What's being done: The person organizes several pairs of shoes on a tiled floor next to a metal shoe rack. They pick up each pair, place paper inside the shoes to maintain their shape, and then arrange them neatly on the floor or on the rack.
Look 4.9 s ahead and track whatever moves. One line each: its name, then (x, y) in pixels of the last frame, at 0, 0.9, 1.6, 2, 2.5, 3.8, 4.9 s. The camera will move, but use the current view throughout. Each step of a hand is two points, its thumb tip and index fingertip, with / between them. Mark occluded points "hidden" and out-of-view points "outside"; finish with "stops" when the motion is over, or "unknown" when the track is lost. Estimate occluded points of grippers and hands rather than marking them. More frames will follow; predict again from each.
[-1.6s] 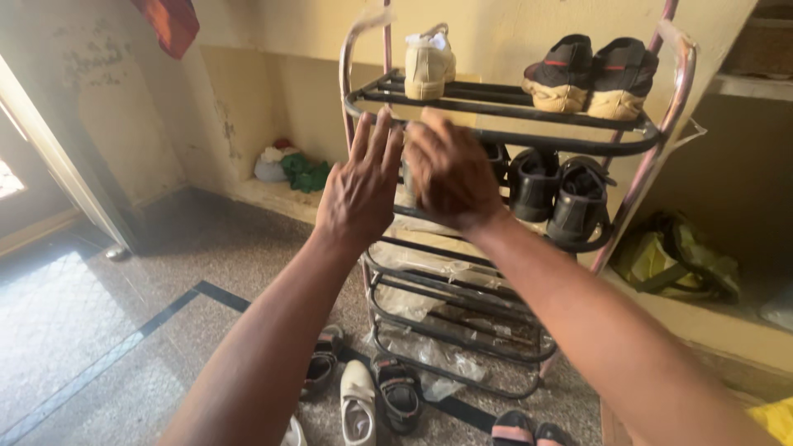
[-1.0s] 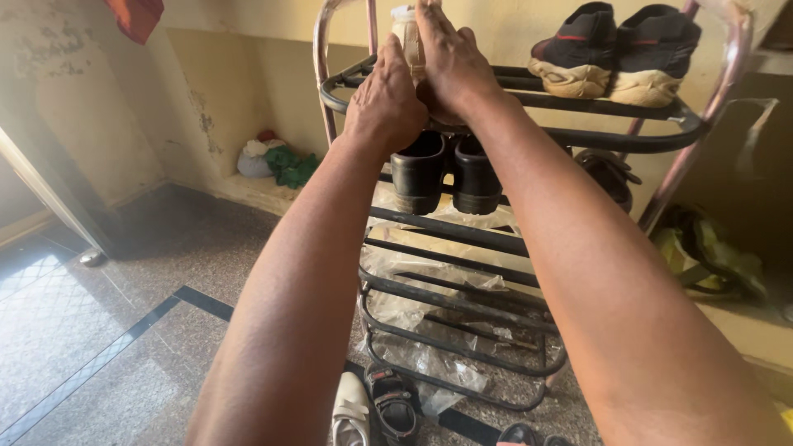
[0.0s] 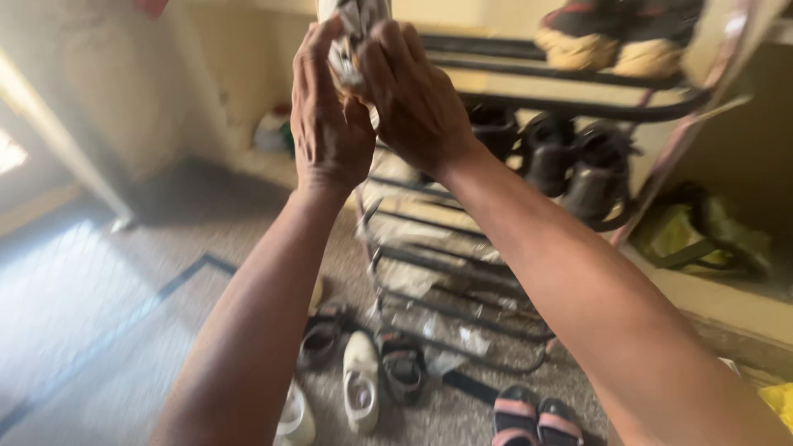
cream velcro shoe: (352, 35) (298, 362) (303, 361) (310, 357) (307, 371) (310, 359) (307, 348)
crumpled white stuffing: (356, 20) (313, 381) (307, 390) (315, 393) (321, 336) (393, 397) (338, 370)
left hand: (352, 89)/(329, 20) (309, 405)/(292, 384) (325, 418)/(293, 390) (324, 419)/(297, 387) (330, 414)/(301, 386) (328, 424)/(300, 389) (315, 360)/(314, 338)
right hand: (369, 85)/(368, 59) (321, 402)/(322, 397) (312, 392)/(314, 375) (324, 391)/(317, 386) (337, 337)/(317, 331) (335, 411)/(329, 401) (355, 331)/(343, 329)

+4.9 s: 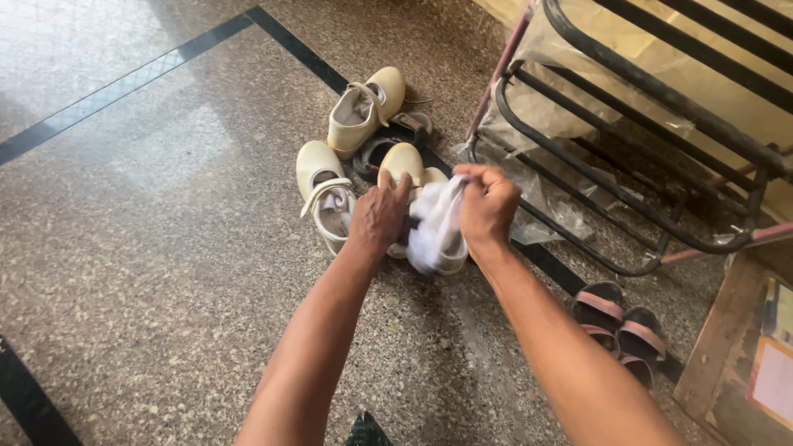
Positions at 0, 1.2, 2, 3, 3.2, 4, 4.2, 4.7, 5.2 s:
cream velcro shoe: (401, 186) (400, 197) (403, 201) (404, 202) (406, 207) (399, 218) (402, 220) (404, 211) (399, 212)
crumpled white stuffing: (436, 224) (418, 225) (419, 226) (419, 251) (424, 264) (416, 258) (411, 249) (411, 237) (401, 254)
left hand: (399, 202)/(402, 175) (398, 206)/(394, 198) (408, 241)/(410, 232) (409, 224)/(406, 201) (407, 218)/(410, 195) (396, 220)/(393, 212) (399, 216)/(394, 216) (393, 220)/(392, 213) (395, 281)/(386, 245)
right hand: (473, 184)/(456, 177) (422, 287)/(409, 243) (418, 269)/(411, 245) (417, 263)/(421, 242) (429, 256)/(422, 259) (427, 251)/(424, 251) (425, 275)/(410, 270) (407, 291)/(402, 235) (407, 277)/(393, 240)

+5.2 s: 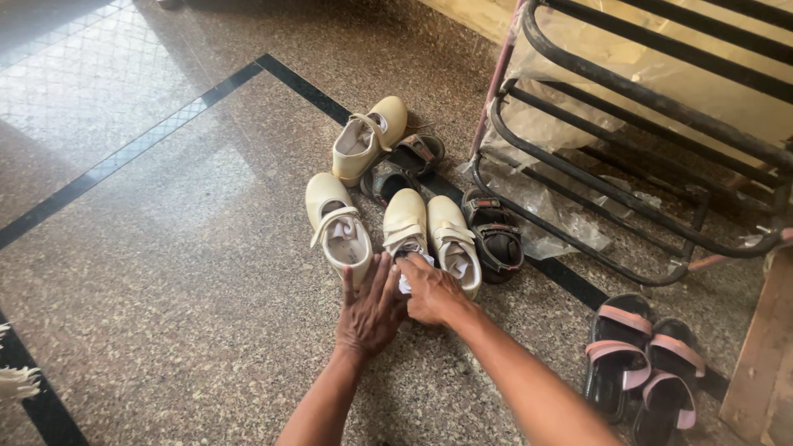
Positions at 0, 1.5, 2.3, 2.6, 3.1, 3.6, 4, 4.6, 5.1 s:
crumpled white stuffing: (410, 271) (407, 258) (408, 252) (408, 248) stops
right hand: (417, 293)/(402, 258) (424, 299)/(417, 275) (420, 298)/(414, 274) (410, 297)/(406, 259) (419, 294)/(410, 263) (407, 299)/(404, 266) (414, 292)/(404, 269) (408, 300)/(406, 268) (407, 302)/(408, 278)

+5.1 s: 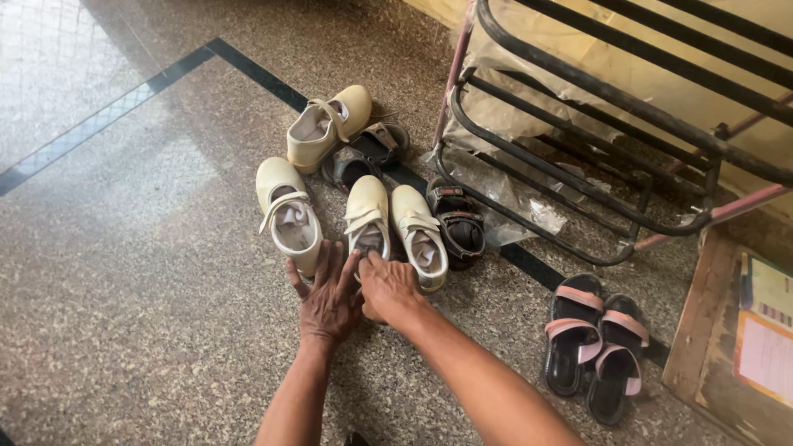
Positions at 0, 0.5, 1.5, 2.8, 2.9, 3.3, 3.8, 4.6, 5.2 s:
cream velcro shoe: (367, 221) (364, 219) (366, 238) stops
cream velcro shoe: (419, 235) (419, 235) (410, 227) (408, 221) (407, 221) (406, 214) (406, 212) (406, 213) (414, 229)
left hand: (361, 286)/(354, 249) (363, 291)/(352, 251) (365, 286)/(353, 249) (365, 288)/(354, 252) (364, 287)/(354, 252) (364, 290)/(354, 254) (365, 290)/(353, 255) (364, 298)/(350, 260) (364, 287)/(362, 263)
right hand: (372, 295)/(372, 271) (364, 286)/(369, 249) (422, 288)/(412, 247) (409, 286)/(407, 249) (411, 284)/(407, 250) (409, 278)/(398, 230) (408, 279)/(399, 233) (402, 277)/(399, 244) (404, 281)/(395, 244)

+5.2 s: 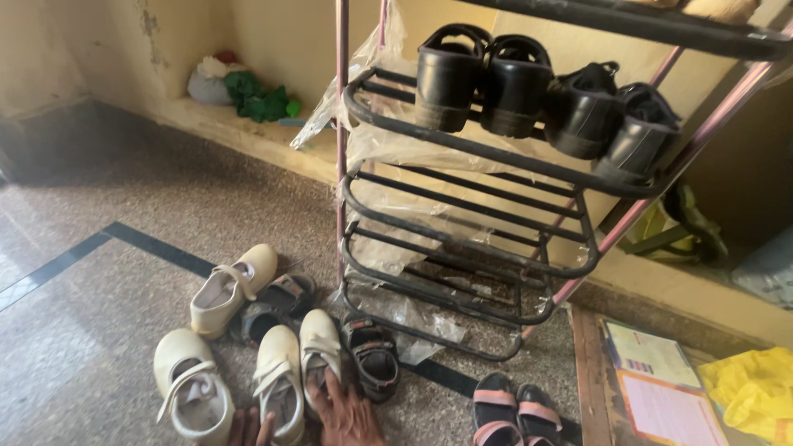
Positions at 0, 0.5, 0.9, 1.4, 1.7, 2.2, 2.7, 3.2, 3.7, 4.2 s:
black and red sneaker with tan sole: (719, 9) (719, 9) (719, 9) (719, 9) (719, 9) (719, 9) (719, 9) (719, 9) outside outside
left hand: (283, 429)/(277, 402) (276, 411)/(281, 402) (282, 406)/(284, 400) (273, 433)/(269, 410) (283, 441)/(264, 406) (339, 445)/(331, 411) (433, 309)/(455, 255) (593, 57)/outside (623, 23)/outside (606, 27)/outside
right hand: (321, 409)/(307, 373) (321, 421)/(308, 379) (329, 426)/(314, 384) (328, 440)/(311, 390) (338, 438)/(322, 392) (351, 429)/(333, 402) (483, 221)/(476, 199) outside (675, 38)/outside outside

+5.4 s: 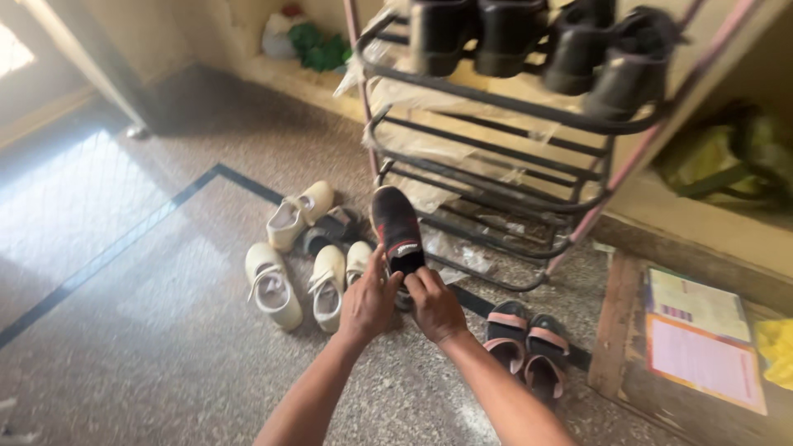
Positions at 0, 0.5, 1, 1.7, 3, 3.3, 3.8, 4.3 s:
black and red sneaker with tan sole: (398, 232) (392, 271) (385, 272) (382, 273) (361, 282) (368, 271) (393, 283) (388, 284)
left hand: (398, 276)/(377, 244) (393, 340)/(380, 298) (362, 320)/(354, 281) (372, 327)/(354, 289) (374, 327)/(360, 299) (371, 327)/(359, 292) stops
right hand: (413, 289)/(409, 280) (417, 321)/(398, 301) (394, 322)/(381, 288) (378, 314)/(390, 303) (389, 284)/(370, 259) (383, 282)/(370, 259) (393, 301)/(409, 279) (395, 298)/(408, 280)

